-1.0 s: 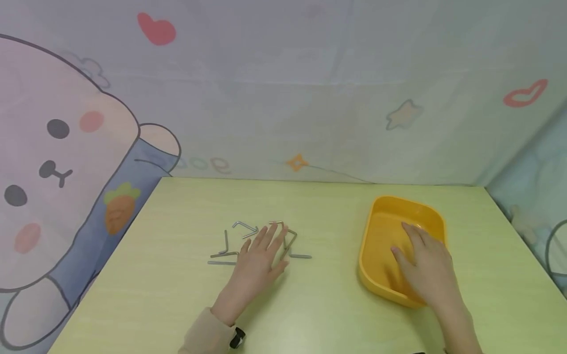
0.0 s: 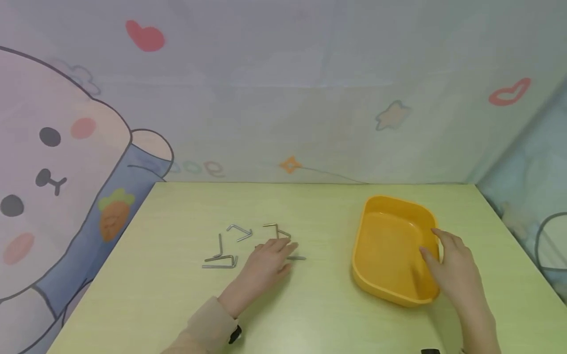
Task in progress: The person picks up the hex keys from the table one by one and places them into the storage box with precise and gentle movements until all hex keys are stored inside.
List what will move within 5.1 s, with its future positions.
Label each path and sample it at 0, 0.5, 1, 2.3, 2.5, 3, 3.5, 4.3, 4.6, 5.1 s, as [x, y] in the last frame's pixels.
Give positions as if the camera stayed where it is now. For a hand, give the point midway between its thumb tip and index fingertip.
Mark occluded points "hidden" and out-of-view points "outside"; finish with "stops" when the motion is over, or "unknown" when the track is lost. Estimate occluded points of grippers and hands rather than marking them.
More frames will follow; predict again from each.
silver hex key: [295, 258] [295, 258] [295, 258] hidden hidden hidden [312, 260] [329, 261] [335, 259] [352, 259]
left hand: [291, 250] [293, 251] [296, 252] [297, 250] [297, 250] [302, 252] [305, 254] [321, 255] [326, 252] [342, 253]
right hand: [415, 234] [425, 240] [426, 244] stops

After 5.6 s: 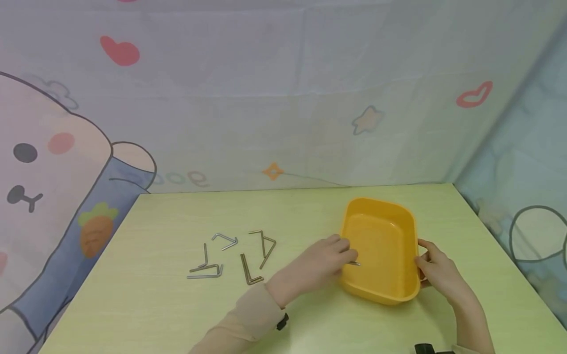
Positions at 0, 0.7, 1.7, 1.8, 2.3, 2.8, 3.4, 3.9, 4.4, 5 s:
silver hex key: [351, 263] [366, 264] [365, 270] [365, 270] [367, 270] hidden hidden hidden [360, 267] [360, 267]
left hand: [341, 257] [356, 257] [360, 264] [360, 264] [362, 263] [363, 263] [366, 263] [365, 256] [354, 251] [336, 248]

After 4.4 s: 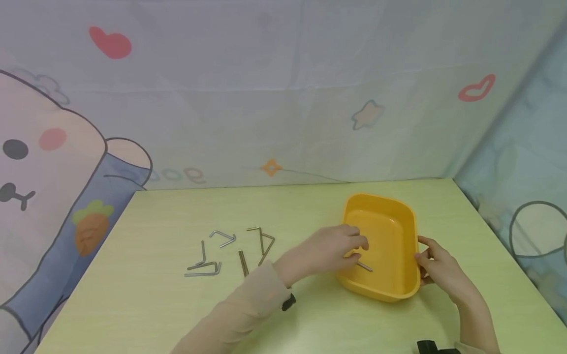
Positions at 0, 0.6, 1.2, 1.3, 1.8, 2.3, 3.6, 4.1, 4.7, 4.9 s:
bronze hex key: [268, 249] [268, 249] hidden hidden hidden hidden [272, 242] [276, 241] stops
left hand: [354, 249] [335, 245] [308, 235] [305, 235] [290, 236] [279, 236] [270, 241] [270, 239] [273, 241] [274, 243]

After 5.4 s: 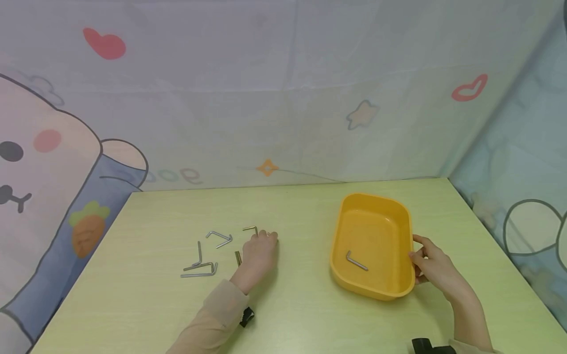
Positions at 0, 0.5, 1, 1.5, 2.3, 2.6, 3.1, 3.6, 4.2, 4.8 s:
bronze hex key: [276, 241] [279, 241] [284, 240] [296, 239] [317, 243] [325, 244] [345, 250] [365, 259] [372, 271] [373, 279]
left hand: [271, 244] [272, 245] [276, 243] [286, 243] [304, 245] [312, 246] [330, 247] [350, 253] [362, 266] [364, 274]

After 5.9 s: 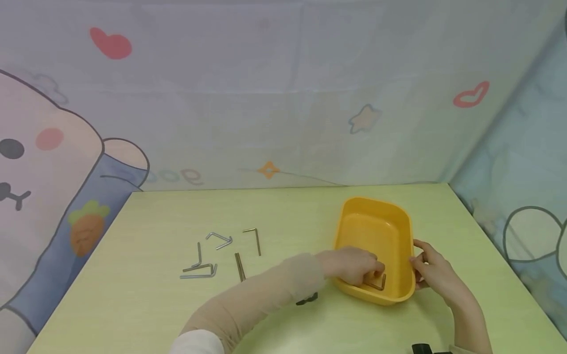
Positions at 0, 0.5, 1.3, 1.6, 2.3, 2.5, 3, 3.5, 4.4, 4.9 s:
left hand: [362, 273] [363, 260] [359, 259] [354, 258] [335, 262] [327, 265] [312, 261] [297, 259] [270, 266] [254, 271]

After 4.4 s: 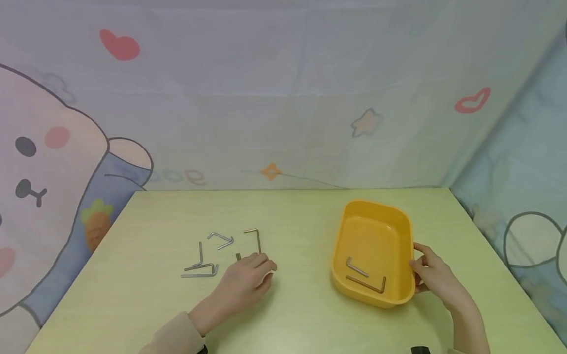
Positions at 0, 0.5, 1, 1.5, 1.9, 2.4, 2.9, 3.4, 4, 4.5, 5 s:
bronze hex key: [238, 257] [238, 257] [238, 257] [251, 279] [249, 278] [249, 279] [253, 278] [257, 280] [260, 282] [267, 287] [277, 281]
left hand: [271, 267] [255, 271] [244, 273] [245, 272] [244, 272] [243, 272] [241, 271] [242, 270] [245, 271] [253, 271] [258, 269]

